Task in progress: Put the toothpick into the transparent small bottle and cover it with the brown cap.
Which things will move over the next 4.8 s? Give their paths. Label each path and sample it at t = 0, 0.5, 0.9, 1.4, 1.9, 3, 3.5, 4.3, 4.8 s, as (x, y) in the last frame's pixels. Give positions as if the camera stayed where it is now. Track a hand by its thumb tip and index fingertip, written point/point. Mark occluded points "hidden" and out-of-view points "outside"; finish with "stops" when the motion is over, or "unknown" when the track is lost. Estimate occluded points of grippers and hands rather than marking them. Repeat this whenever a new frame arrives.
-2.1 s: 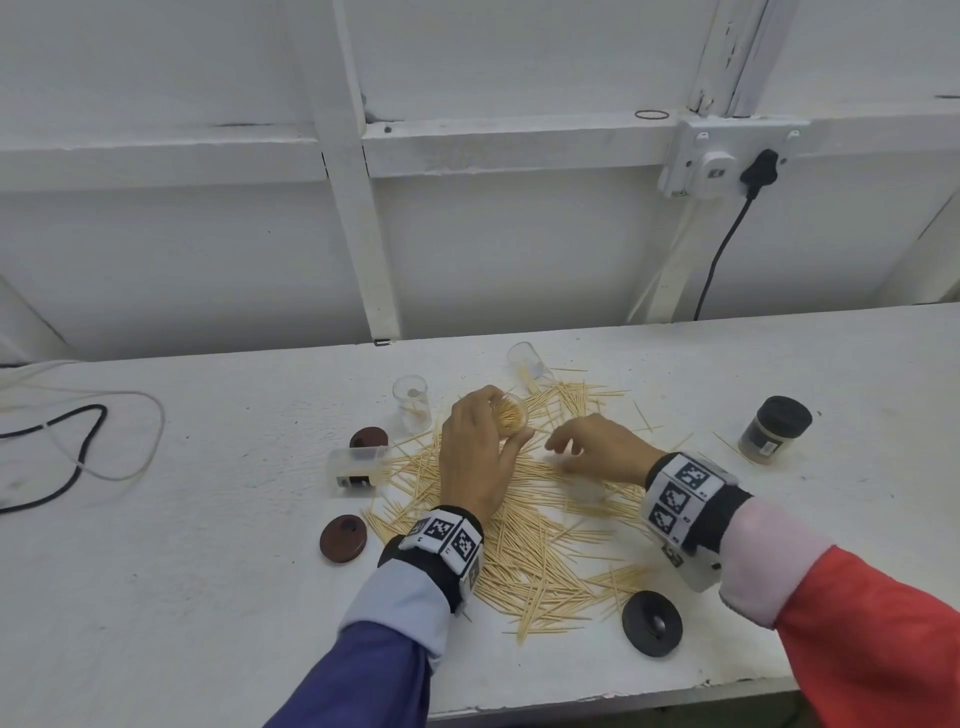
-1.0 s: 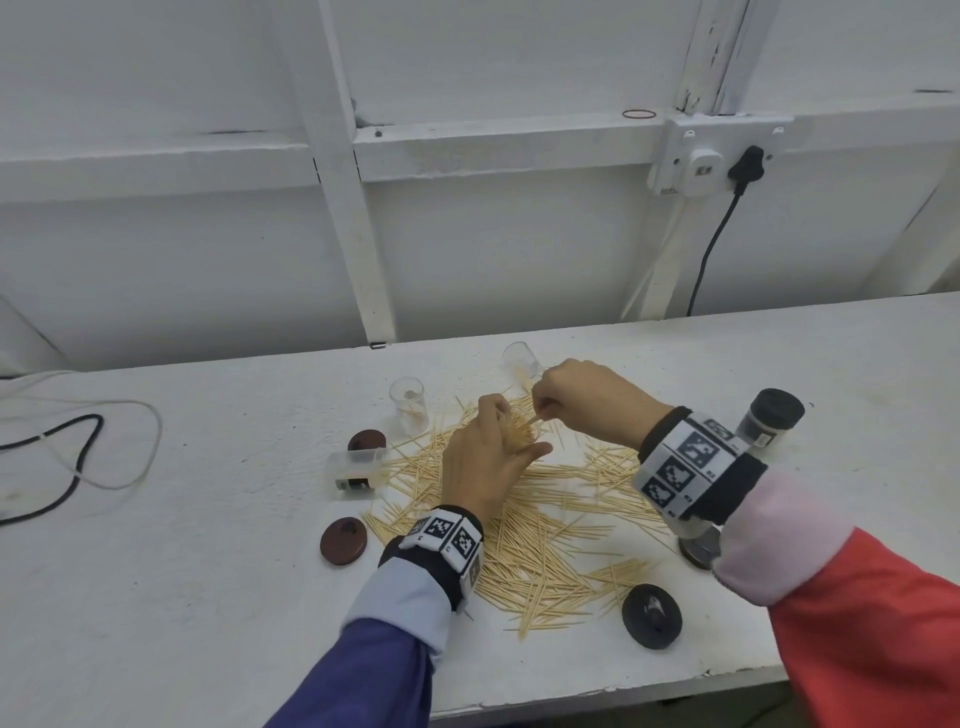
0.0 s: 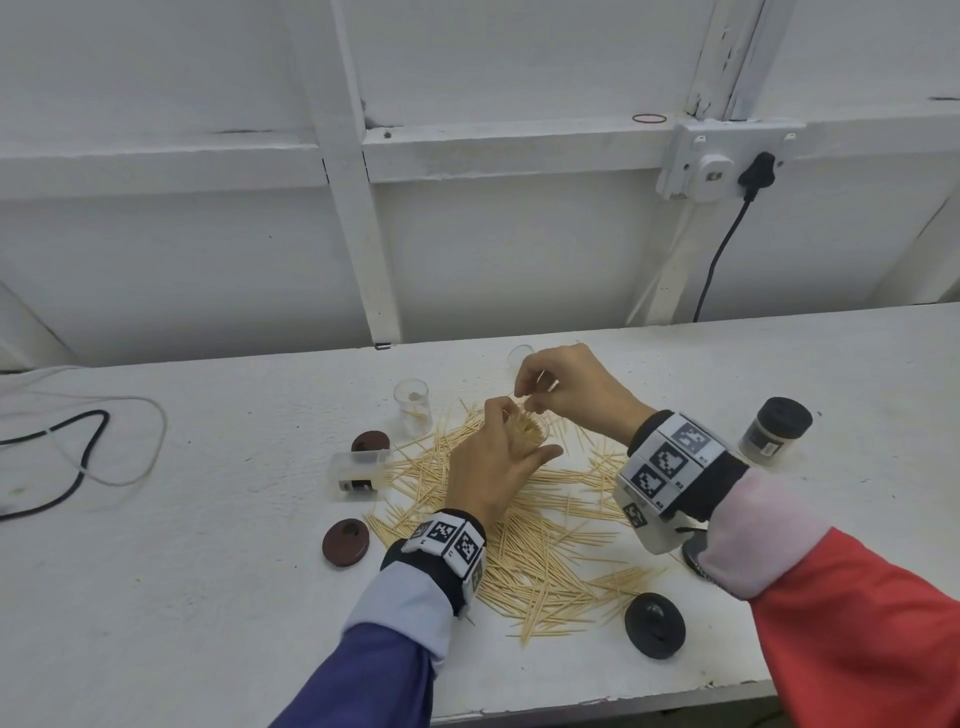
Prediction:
wooden toothpick: hidden hidden hidden hidden hidden (549, 479) (569, 435) (534, 428) hidden
left hand: (564, 445)/(513, 408) (538, 423)/(493, 401) (535, 424)/(491, 399) (545, 430)/(502, 403) (554, 432)/(507, 401) (523, 453)/(517, 412) (529, 452)/(512, 414) (555, 461)/(530, 421) (534, 425)/(493, 396)
right hand: (530, 403)/(520, 396) (508, 406)/(495, 348) (512, 422)/(499, 399) (521, 425)/(503, 410) (524, 428)/(511, 409) (566, 471)/(565, 475) (590, 441)/(596, 444) (543, 426)/(541, 427) (517, 420)/(516, 377)

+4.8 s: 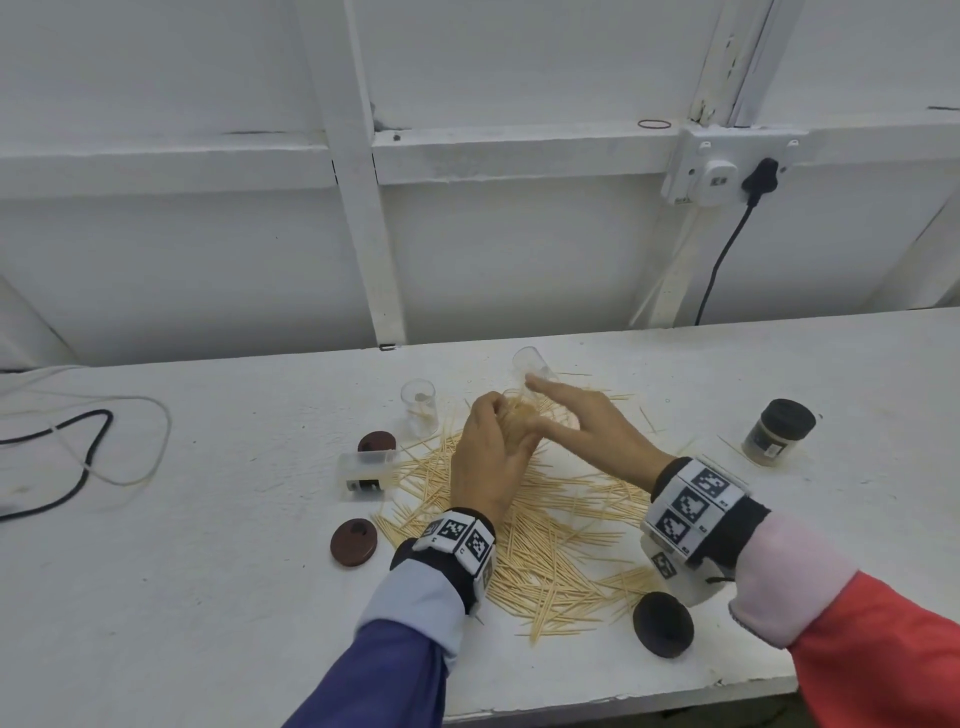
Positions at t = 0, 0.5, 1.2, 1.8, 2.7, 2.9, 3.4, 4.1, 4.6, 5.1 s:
small transparent bottle: (516, 419) (516, 421) (526, 433) (531, 437) (528, 428) (529, 426) (388, 401) (304, 445) (412, 422) (512, 411)
round brown cap: (354, 542) (354, 542) (354, 542) (354, 542) (354, 542) (354, 542) (356, 534) (360, 522) (432, 402) (525, 392)
wooden toothpick: hidden hidden (566, 487) (558, 426) hidden hidden hidden hidden hidden hidden
left hand: (542, 426)/(501, 396) (543, 427)/(502, 396) (539, 451)/(517, 412) (547, 451)/(523, 416) (560, 433)/(521, 399) (555, 435)/(517, 397) (421, 406)/(382, 383) (337, 452)/(301, 429) (445, 441)/(425, 400) (532, 432)/(522, 394)
right hand: (526, 420)/(524, 377) (527, 424)/(512, 391) (584, 478)/(580, 485) (569, 425)/(570, 428) (543, 427)/(523, 402) (564, 400)/(546, 370) (467, 480)/(449, 468) (371, 538)/(363, 508) (439, 431)/(411, 382) (533, 410)/(507, 372)

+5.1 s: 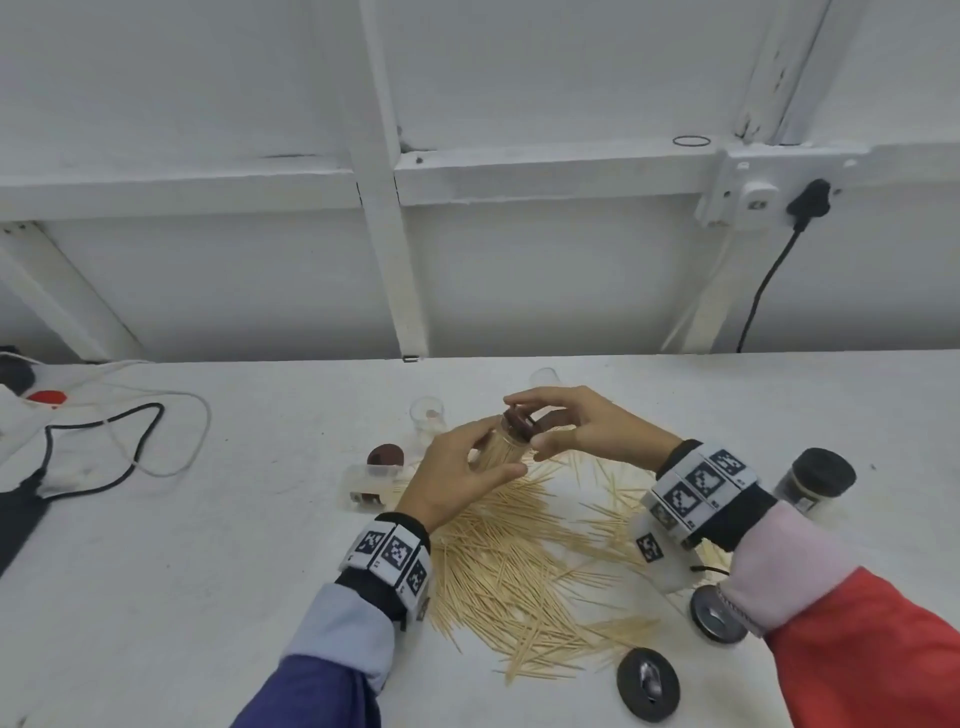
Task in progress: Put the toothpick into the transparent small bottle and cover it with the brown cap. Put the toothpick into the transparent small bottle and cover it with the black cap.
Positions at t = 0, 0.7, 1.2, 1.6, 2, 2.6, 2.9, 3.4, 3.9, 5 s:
small transparent bottle: (502, 444) (572, 464) (576, 465) (589, 465) (723, 431) stops
round brown cap: (519, 425) (593, 423) (598, 445) (619, 438) (730, 404) (738, 410) stops
small transparent bottle: (545, 378) (545, 378) (545, 378) (545, 378) (545, 378) (545, 378) (547, 390) (460, 431) (466, 434) (469, 439)
left hand: (527, 464)/(520, 424) (594, 483)/(583, 436) (604, 484)/(593, 453) (614, 492)/(588, 434) (514, 479)/(515, 459) (492, 477)/(505, 460) (494, 468)/(492, 428) (476, 443)/(447, 408) (481, 449)/(453, 413) (483, 454)/(455, 419)
right hand: (528, 443)/(507, 401) (594, 442)/(569, 401) (594, 472)/(565, 422) (603, 467)/(590, 423) (725, 424)/(724, 398) (576, 422)/(560, 409) (559, 399)/(541, 374) (498, 422)/(486, 407) (495, 523)/(504, 467) (507, 491)/(509, 481)

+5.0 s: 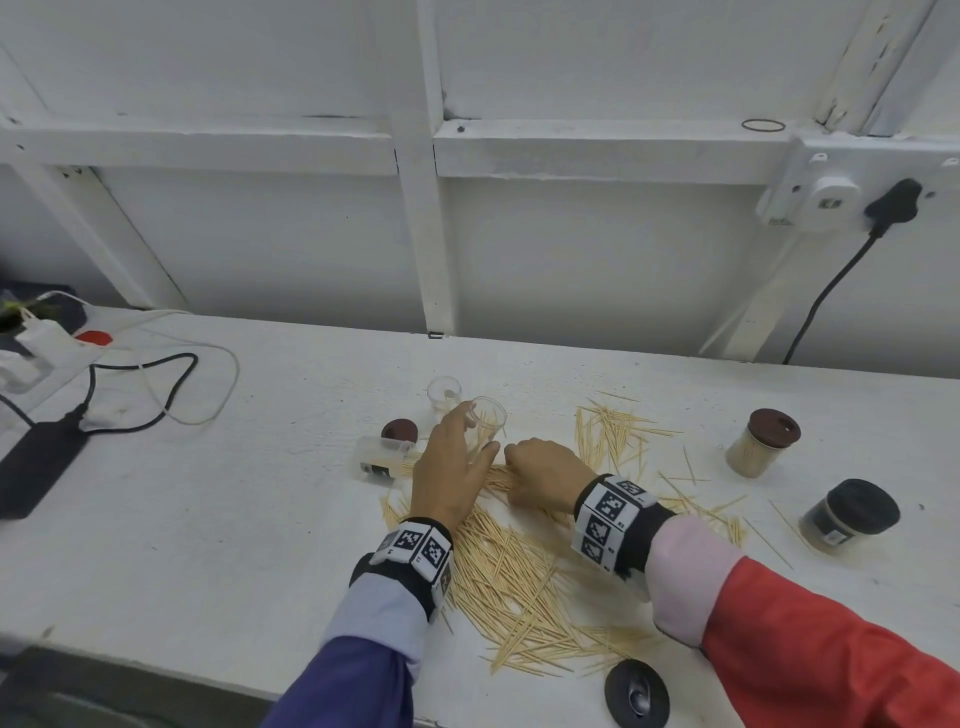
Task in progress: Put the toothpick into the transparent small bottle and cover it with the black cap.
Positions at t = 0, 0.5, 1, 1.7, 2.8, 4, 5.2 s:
small transparent bottle: (483, 423) (479, 417) (485, 427) (485, 425) (509, 449) stops
bunch of toothpicks: (501, 474) (510, 465) (532, 452) (546, 417) (542, 381) (527, 421) (514, 446)
left hand: (495, 441)/(471, 402) (488, 432)/(465, 392) (478, 442)/(480, 403) (489, 446)/(474, 407) (531, 470)/(511, 429) (530, 461)/(509, 421) (525, 466)/(508, 420)
right hand: (516, 481)/(519, 472) (521, 471)/(531, 469) (548, 468)/(553, 471) (536, 432)/(543, 440) (532, 371)/(525, 383) (521, 406)/(512, 408) (533, 430)/(537, 421)

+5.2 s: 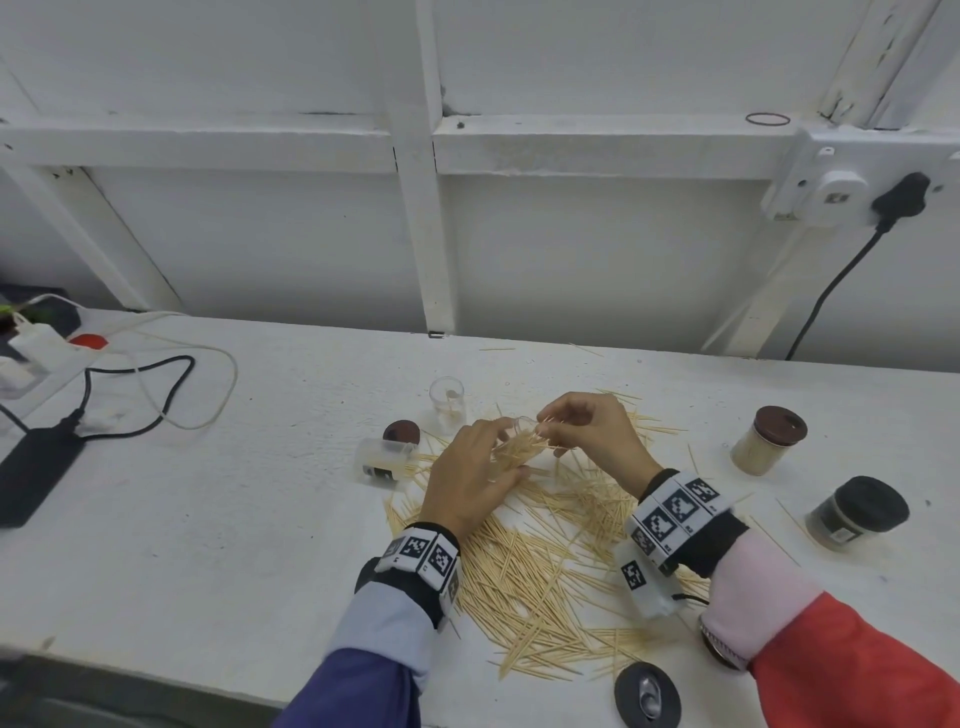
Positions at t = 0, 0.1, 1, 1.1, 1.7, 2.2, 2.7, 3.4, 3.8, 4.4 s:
left hand: (530, 467)/(512, 421) (525, 461)/(502, 417) (526, 453)/(502, 419) (524, 454)/(501, 414) (509, 451)/(500, 403) (515, 457)/(513, 412) (513, 462)/(511, 424) (518, 468)/(514, 427) (517, 471)/(521, 431) (520, 471)/(522, 429)
right hand: (538, 431)/(541, 421) (543, 426)/(545, 418) (503, 451)/(510, 399) (507, 435)/(515, 384) (530, 455)/(533, 410) (527, 449)/(519, 415) (601, 428)/(618, 420) (564, 497)/(580, 440) (559, 509)/(573, 471) (579, 503)/(573, 485)

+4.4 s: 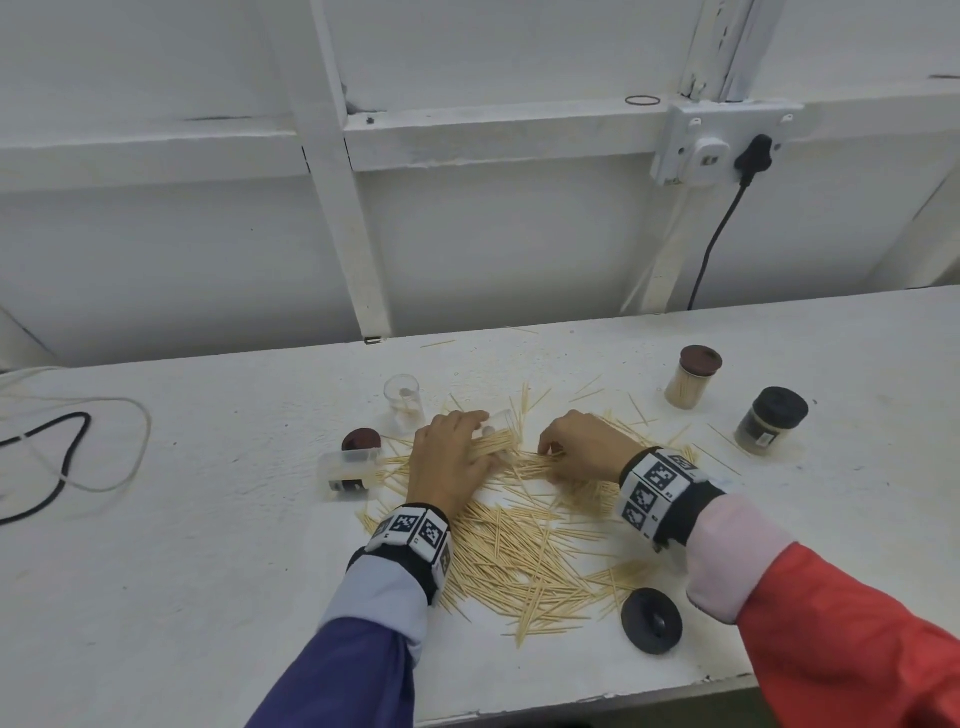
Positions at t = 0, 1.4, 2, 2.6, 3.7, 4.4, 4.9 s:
small transparent bottle: (495, 435) (487, 420) (503, 422) (496, 414) (490, 408) stops
bunch of toothpicks: (537, 465) (546, 400) (542, 349) (510, 374) hidden hidden hidden
left hand: (490, 451)/(483, 411) (490, 436)/(471, 399) (512, 444)/(487, 405) (510, 431)/(483, 396) (496, 428)/(478, 390) (483, 436)/(476, 397) (486, 435)/(468, 399)
right hand: (550, 467)/(540, 453) (553, 410)/(558, 420) (538, 336)/(528, 344) (501, 367)/(485, 375) (503, 375)/(486, 371) (501, 401)/(494, 390) (535, 343)/(530, 335)

